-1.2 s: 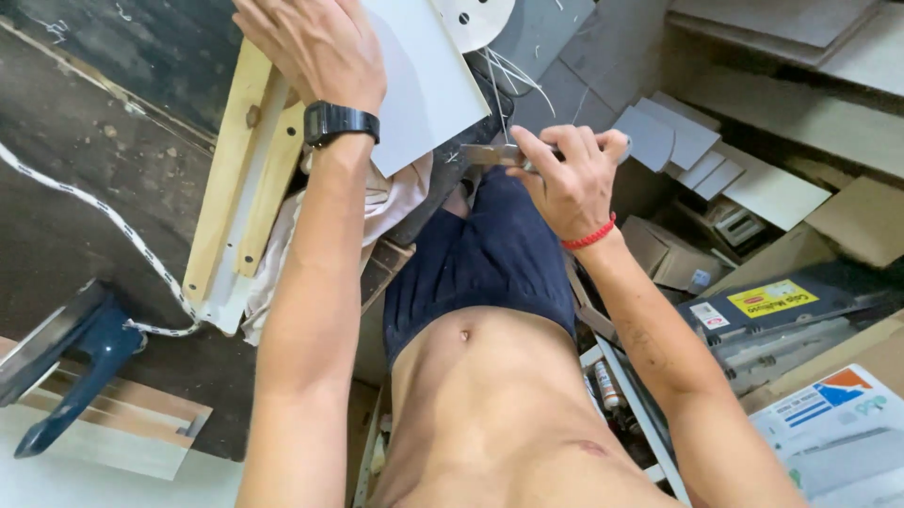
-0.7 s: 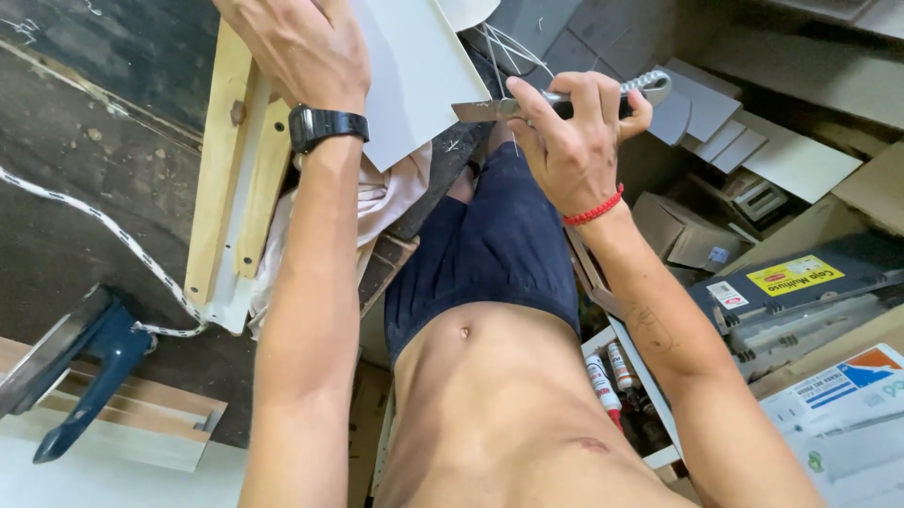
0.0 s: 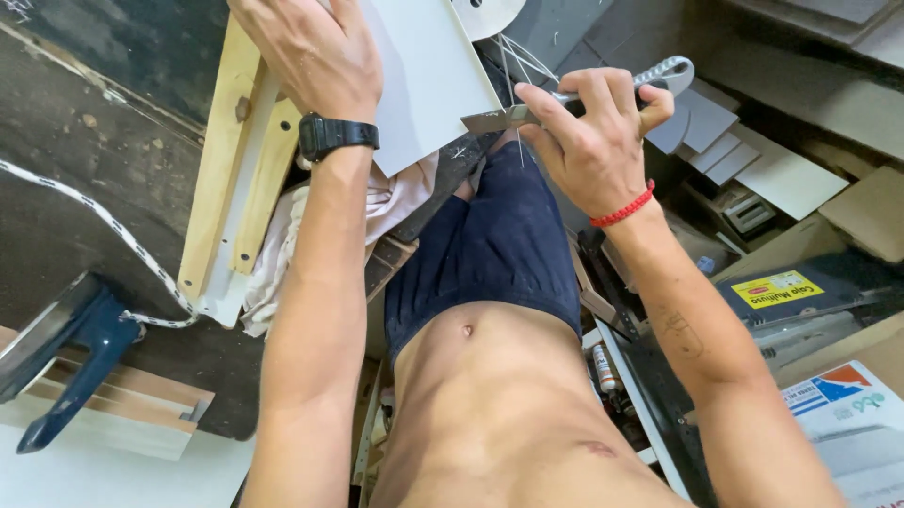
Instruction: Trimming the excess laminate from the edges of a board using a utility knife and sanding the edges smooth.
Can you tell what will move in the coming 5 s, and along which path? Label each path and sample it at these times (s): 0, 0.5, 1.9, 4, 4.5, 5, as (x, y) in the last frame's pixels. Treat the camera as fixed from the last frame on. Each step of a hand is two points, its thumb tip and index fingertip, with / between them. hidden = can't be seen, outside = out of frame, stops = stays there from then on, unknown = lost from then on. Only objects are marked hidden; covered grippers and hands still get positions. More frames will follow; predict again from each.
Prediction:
utility knife with grey handle: (573, 100) (571, 53) hidden (509, 73) (517, 88) (515, 86)
right hand: (524, 111)/(522, 95) (514, 75)/(514, 62) outside (503, 92)/(535, 72) (509, 94)/(548, 83) (509, 97)/(545, 84)

